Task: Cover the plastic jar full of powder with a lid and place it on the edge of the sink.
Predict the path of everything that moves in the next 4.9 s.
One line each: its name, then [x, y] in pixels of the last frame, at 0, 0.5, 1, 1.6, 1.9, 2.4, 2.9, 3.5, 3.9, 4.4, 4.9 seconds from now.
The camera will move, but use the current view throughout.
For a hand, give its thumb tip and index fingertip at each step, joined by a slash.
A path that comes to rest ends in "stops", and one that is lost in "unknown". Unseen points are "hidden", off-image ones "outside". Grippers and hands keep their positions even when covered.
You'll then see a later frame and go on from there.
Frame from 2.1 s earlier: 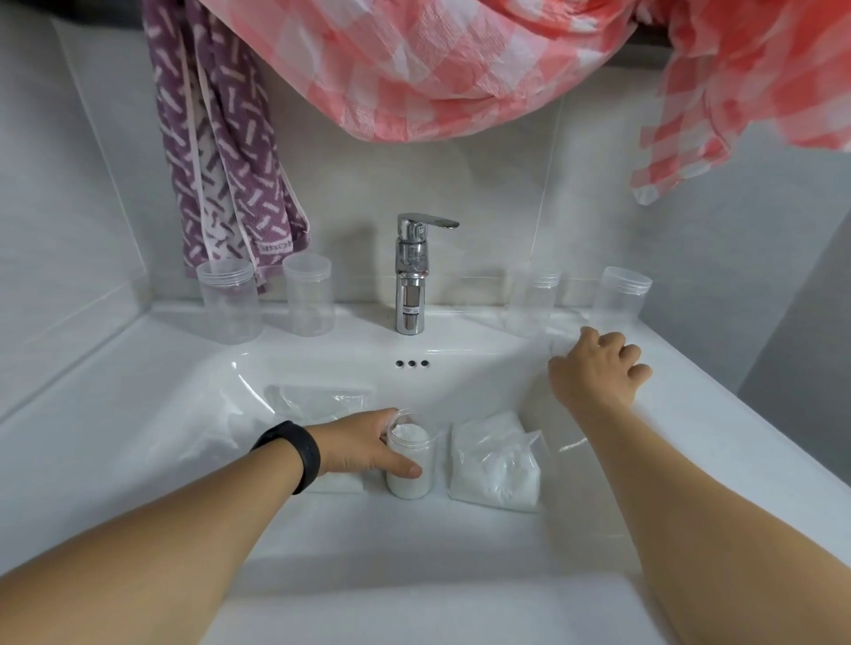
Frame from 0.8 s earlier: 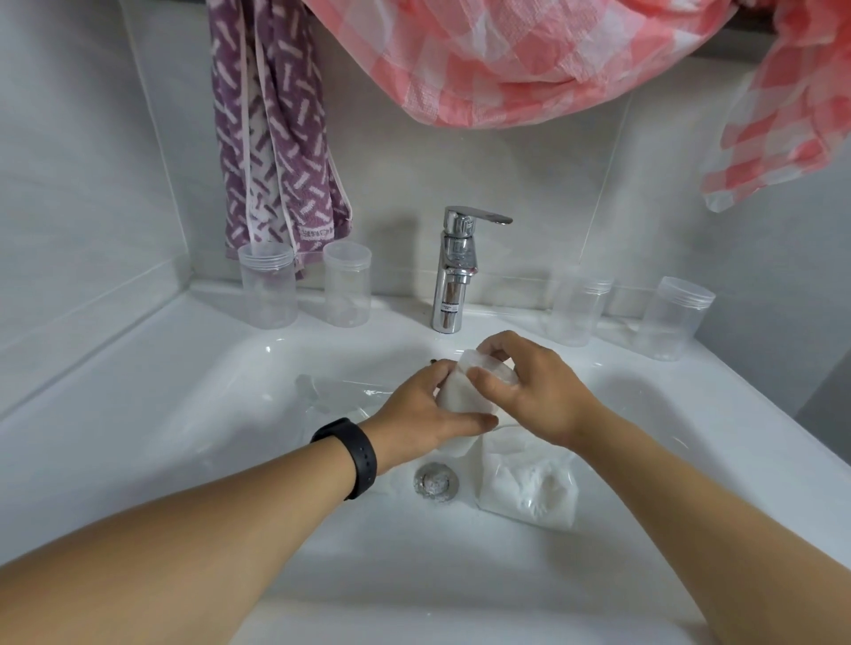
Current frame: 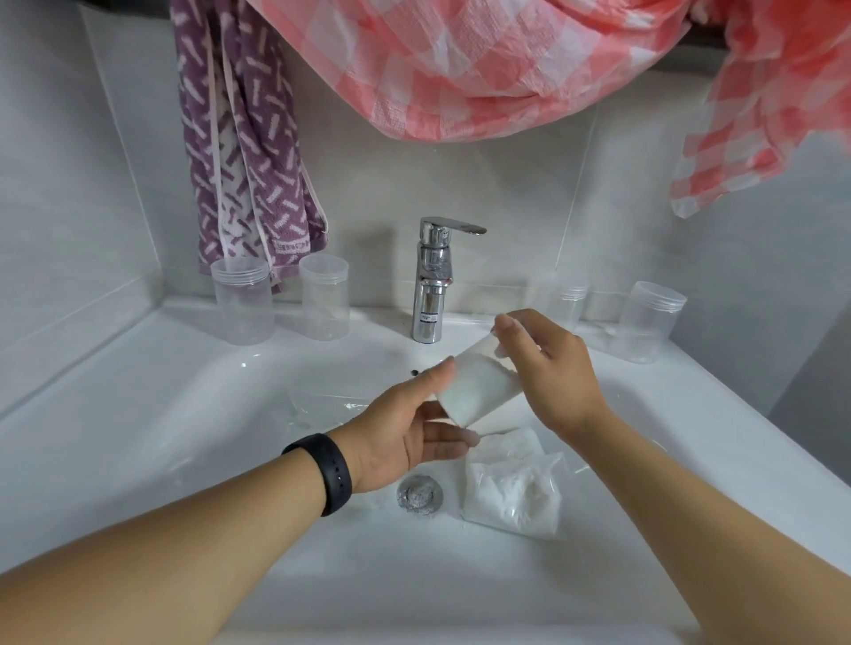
clear plastic jar full of white powder: [477, 383] [467, 404] [476, 387] [479, 382] [477, 377] [473, 377] [478, 370] [460, 382] [474, 318] [479, 313] [479, 313]
clear plastic lid: [512, 340] [509, 353] [511, 357] hidden hidden hidden hidden [474, 340] [479, 312] [483, 285] [483, 285]
clear plastic jar: [558, 303] [558, 303] [558, 303] [558, 303] [558, 303] [558, 303] [558, 303] [558, 303] [558, 303] [540, 338] [522, 372]
clear plastic lid: [565, 287] [565, 287] [565, 287] [565, 287] [565, 287] [565, 287] [565, 287] [565, 287] [565, 287] [559, 317] [552, 350]
left hand: [455, 361]/[473, 392] [460, 382]/[485, 435] [479, 391]/[452, 370] [456, 355]/[491, 402] [471, 379]/[465, 381] [478, 375]/[464, 371] [485, 392]/[455, 365] [474, 423]/[436, 387] [418, 410]/[417, 386] [425, 425]/[430, 407] [453, 414]/[441, 369]
right hand: [505, 318]/[496, 342] [482, 337]/[479, 351] [506, 319]/[499, 356] [508, 317]/[501, 349] [513, 314]/[517, 358] [504, 318]/[507, 356] [514, 316]/[511, 354] [452, 353]/[474, 368] [464, 300]/[501, 303] [539, 281]/[554, 244] [538, 324]/[555, 336]

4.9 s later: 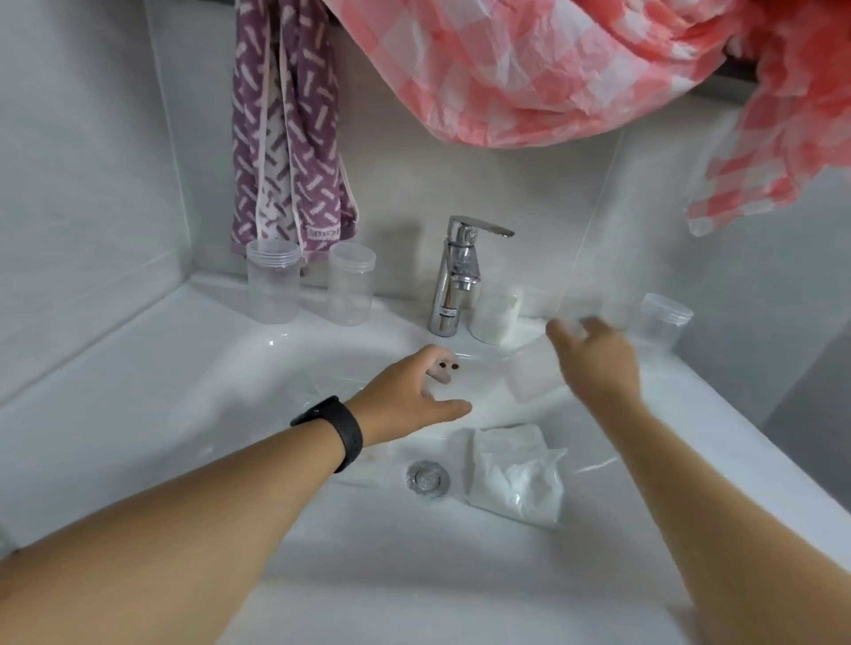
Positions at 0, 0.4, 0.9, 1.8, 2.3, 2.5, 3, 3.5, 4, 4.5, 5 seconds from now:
clear plastic jar: [536, 368] [488, 377] [503, 392] [472, 411] [461, 456] [458, 455] [469, 465] stops
clear plastic lid: [565, 350] [515, 358] [517, 358] [596, 351] [584, 353] stops
clear zip bag of white powder: [517, 484] [517, 484] [517, 484] [517, 484] [517, 484] [517, 484] [512, 515] [515, 514] [523, 495] stops
left hand: [470, 403]/[459, 360] [501, 376]/[476, 370] [515, 419]/[487, 389] [474, 436]/[453, 369] [452, 472]/[451, 415] [448, 472]/[451, 415] [469, 383]/[457, 336] [465, 377]/[463, 350] [508, 448]/[519, 424] [511, 440]/[524, 422] [510, 433]/[519, 418]
right hand: [554, 324]/[568, 337] [510, 333]/[501, 359] [496, 345]/[500, 374] [566, 349]/[597, 342] [554, 355]/[575, 339] [515, 389]/[522, 398] [492, 482]/[501, 494] [514, 486]/[516, 482] [525, 459]/[525, 469] [528, 444]/[522, 458] [526, 433]/[517, 455]

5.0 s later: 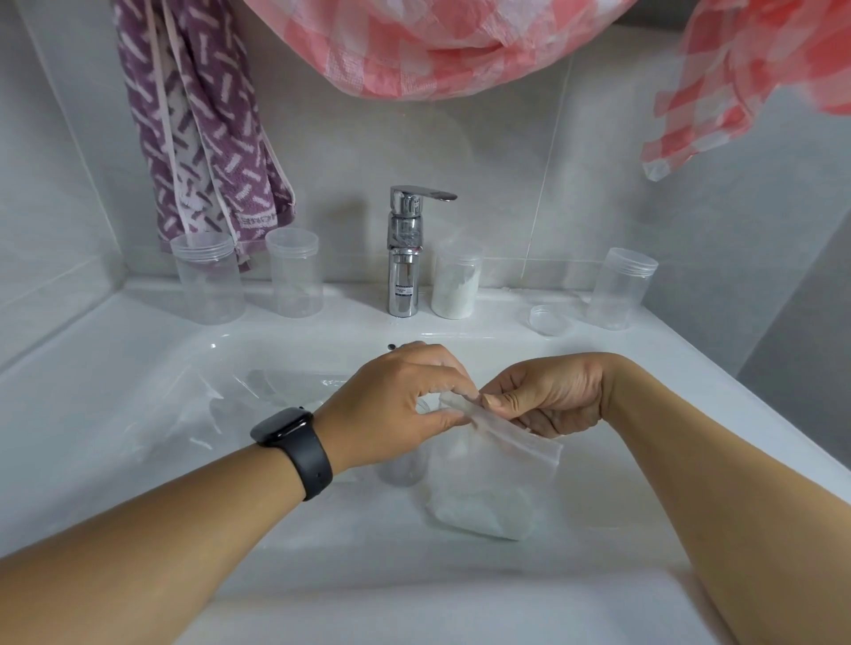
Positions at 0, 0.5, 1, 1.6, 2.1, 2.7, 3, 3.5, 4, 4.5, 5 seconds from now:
clear zip bag of white powder: [492, 473] [491, 475] [505, 426] [506, 394] [369, 251] [459, 329] [453, 335] [449, 338] [457, 344] stops
left hand: [470, 412]/[477, 395] [466, 401]/[467, 403] [476, 380]/[478, 378] [480, 474]/[496, 408] [432, 313]/[400, 329] [418, 323]/[401, 293] [406, 313]/[391, 322] [398, 307]/[399, 327] [396, 321]/[406, 334] [395, 325]/[405, 342] [391, 329]/[402, 352]
right hand: [483, 410]/[480, 434] [478, 408]/[482, 432] [496, 342]/[525, 348] [501, 306]/[524, 315] [432, 307]/[386, 343] [492, 292]/[483, 305] [489, 296]/[486, 308] [486, 295]/[481, 307] [492, 295]/[502, 312] stops

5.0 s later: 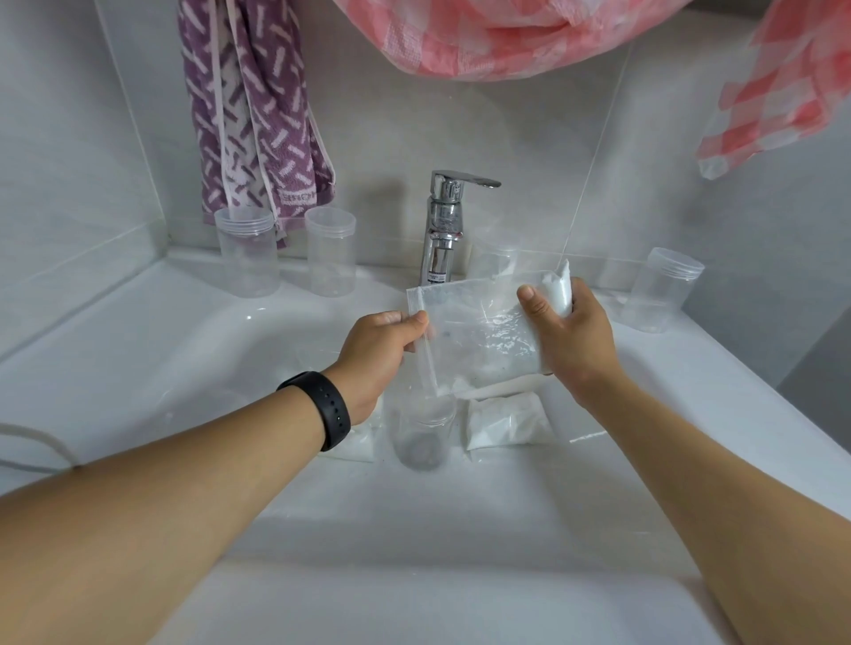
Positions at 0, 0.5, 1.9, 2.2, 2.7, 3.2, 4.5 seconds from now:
right hand: [523, 285]/[540, 302] [523, 283]/[545, 303] [523, 275]/[545, 291] [523, 276]/[546, 293] [521, 274]/[545, 291] [522, 271]/[547, 292] [514, 269]/[551, 297]

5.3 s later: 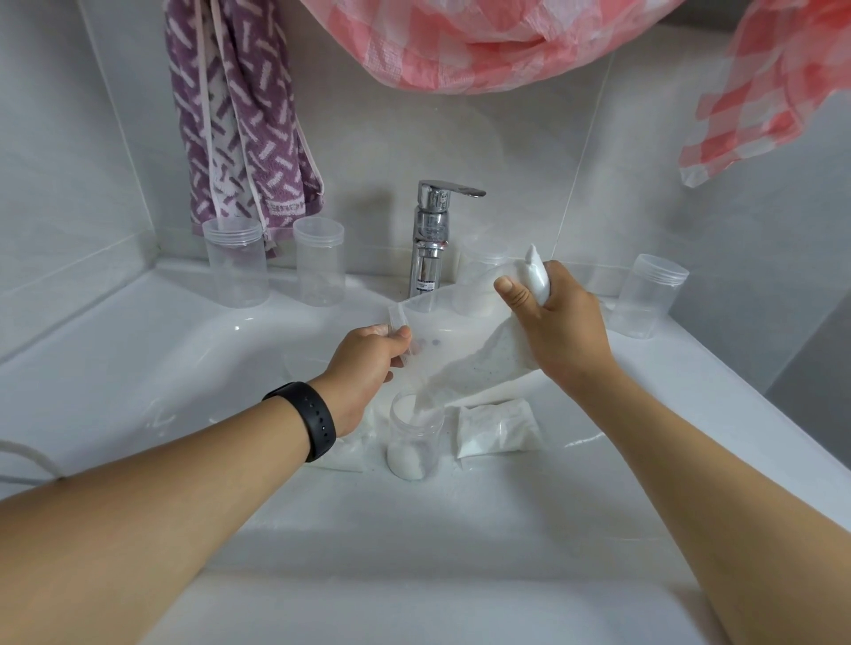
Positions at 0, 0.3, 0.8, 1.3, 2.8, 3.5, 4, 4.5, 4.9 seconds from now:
right hand: [499, 273]/[538, 303] [499, 274]/[540, 304] [500, 273]/[542, 303] [500, 273]/[538, 304] [500, 273]/[532, 299] [496, 273]/[530, 296] [495, 271]/[529, 290] stops

